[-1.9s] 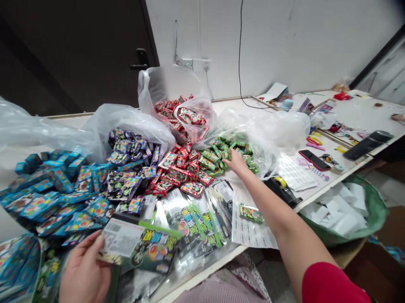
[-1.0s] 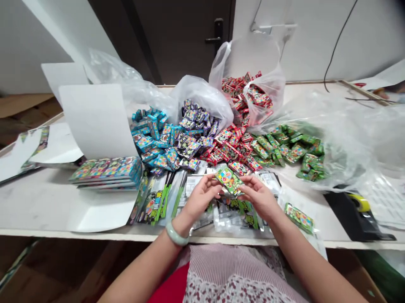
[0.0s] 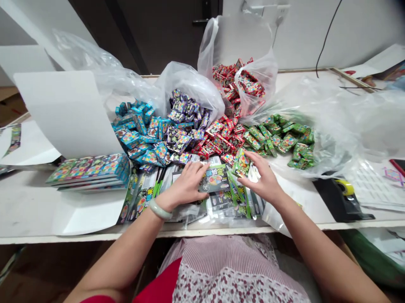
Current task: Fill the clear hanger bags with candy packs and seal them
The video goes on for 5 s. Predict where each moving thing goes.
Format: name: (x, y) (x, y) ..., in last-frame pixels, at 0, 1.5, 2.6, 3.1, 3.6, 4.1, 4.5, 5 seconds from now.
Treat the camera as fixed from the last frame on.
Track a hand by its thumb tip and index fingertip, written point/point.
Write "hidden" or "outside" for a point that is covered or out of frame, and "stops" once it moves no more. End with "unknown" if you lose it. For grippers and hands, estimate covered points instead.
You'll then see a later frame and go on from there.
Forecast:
clear hanger bag with green-black printed card: (211, 178) (205, 189) (206, 194) (205, 189) (203, 189) (196, 184) (193, 184) (197, 187)
green candy pack: (241, 163) (234, 178) (234, 194) (232, 186) hidden hidden hidden hidden
red candy pack: (228, 159) (228, 159) (228, 159) (228, 159) (228, 159) (230, 160) (231, 162) (221, 177)
left hand: (208, 195)/(214, 165) (200, 209)/(204, 174) (201, 212)/(205, 178) (201, 206)/(202, 174) (202, 204)/(201, 173) (195, 200)/(192, 170) (193, 200)/(188, 170) (197, 205)/(192, 171)
right hand: (238, 179)/(241, 153) (237, 192)/(227, 167) (235, 211)/(227, 183) (224, 200)/(222, 180) (216, 195)/(215, 183) (232, 165)/(236, 163) (237, 164)/(238, 161) (228, 180)/(226, 166)

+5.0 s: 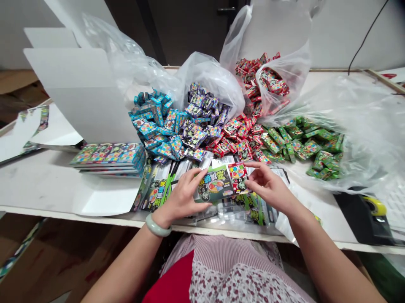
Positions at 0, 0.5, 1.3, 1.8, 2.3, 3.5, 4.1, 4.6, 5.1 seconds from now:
clear hanger bag with green-black printed card: (213, 185) (211, 187) (204, 184) (180, 184) (180, 182) (169, 189) (166, 187) (199, 186) (209, 188)
purple candy pack: hidden hidden hidden (194, 138) (207, 154) hidden hidden hidden hidden
blue candy pack: (177, 146) (177, 146) (177, 146) (177, 146) (177, 146) (175, 149) (226, 158) (239, 179) (238, 183)
left hand: (210, 203)/(208, 168) (208, 206)/(209, 171) (201, 203)/(200, 169) (182, 202)/(172, 170) (182, 201)/(171, 168) (170, 210)/(159, 176) (170, 203)/(160, 173) (196, 203)/(196, 171) (206, 206)/(208, 172)
right hand: (246, 182)/(244, 167) (244, 187)/(241, 165) (234, 179)/(229, 174) (192, 144)/(196, 128) (207, 145)/(209, 138) (177, 157)/(177, 143) (220, 159)/(220, 152) (249, 189)/(235, 168) (241, 196)/(230, 171)

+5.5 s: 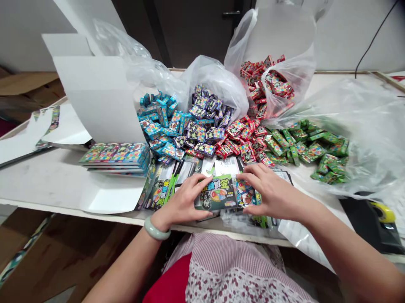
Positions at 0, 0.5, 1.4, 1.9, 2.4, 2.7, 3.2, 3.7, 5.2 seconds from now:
clear hanger bag with green-black printed card: (214, 193) (219, 191) (231, 216) (226, 213) (229, 215) (229, 215) (231, 218) (227, 216) (227, 214)
blue candy pack: (246, 193) (244, 183) hidden hidden hidden hidden hidden hidden hidden
left hand: (210, 214)/(214, 178) (211, 211)/(211, 176) (221, 208)/(219, 186) (219, 204)/(218, 186) (222, 193)/(222, 190) (223, 187)/(220, 189) (223, 202)/(223, 198) (222, 198)/(226, 195) (226, 192)/(227, 192)
right hand: (246, 207)/(237, 180) (236, 204)/(231, 170) (236, 201)/(228, 191) (243, 193)/(241, 189) (239, 196)/(240, 194) (234, 190)/(237, 192) (237, 194)/(242, 198) (242, 198)/(240, 196) (244, 188)/(246, 190)

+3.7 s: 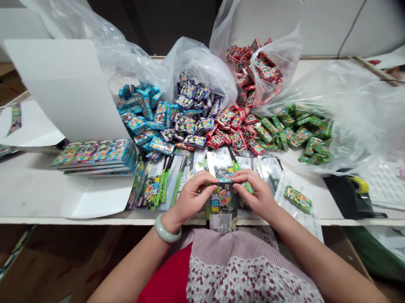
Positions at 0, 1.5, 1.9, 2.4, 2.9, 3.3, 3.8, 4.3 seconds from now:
clear hanger bag with green-black printed card: (222, 205) (226, 203) (221, 202) (222, 202) (221, 202) (57, 151) (88, 148) (88, 148)
left hand: (215, 187)/(219, 184) (219, 181)/(220, 180) (218, 180)/(217, 180) (222, 180)/(218, 179) (211, 208)/(214, 194) (52, 164)/(59, 148) (165, 173)/(166, 159) (219, 190)/(222, 173)
right hand: (235, 185)/(233, 183) (236, 174)/(238, 176) (221, 175)/(224, 176) (221, 175)/(224, 177) (223, 178)/(223, 181) (217, 182)/(217, 183) (238, 171)/(237, 164) (234, 171)/(236, 161)

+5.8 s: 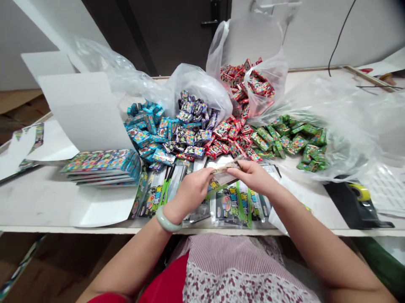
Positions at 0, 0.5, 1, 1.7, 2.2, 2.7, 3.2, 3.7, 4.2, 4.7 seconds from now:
clear hanger bag with green-black printed card: (221, 177) (214, 178) (217, 192) (221, 224) (221, 223) (218, 224) (222, 221) (224, 214) stops
white sticker sheet: (288, 210) (288, 210) (288, 210) (288, 210) (288, 210) (288, 210) (288, 210) (296, 213) stops
left hand: (211, 177)/(217, 170) (208, 168)/(210, 167) (208, 175)/(207, 165) (209, 182)/(209, 184) (215, 182)/(214, 181) (211, 188)/(213, 189) (219, 184)/(220, 184) (219, 179)/(216, 177) stops
right hand: (230, 168)/(225, 167) (219, 189)/(220, 184) (225, 212)/(223, 204) (235, 184)/(236, 188) (233, 185)/(236, 185) (231, 188)/(230, 188) (233, 188)/(231, 187) (283, 183)/(283, 178) (280, 187)/(283, 178) (288, 183)/(285, 181)

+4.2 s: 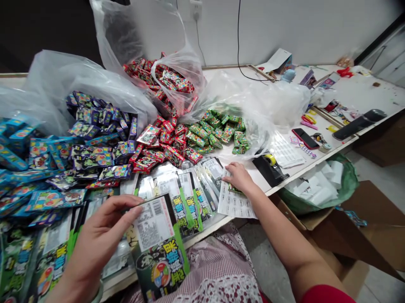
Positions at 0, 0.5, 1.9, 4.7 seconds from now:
clear hanger bag with green-black printed card: (158, 246) (160, 244) (153, 257) (165, 181)
left hand: (140, 207)/(137, 206) (144, 206)/(140, 204) (144, 210)/(145, 209) (189, 185)/(192, 177)
right hand: (224, 179)/(225, 169) (229, 172)/(226, 172) (190, 184)/(193, 184) (250, 175)/(248, 173)

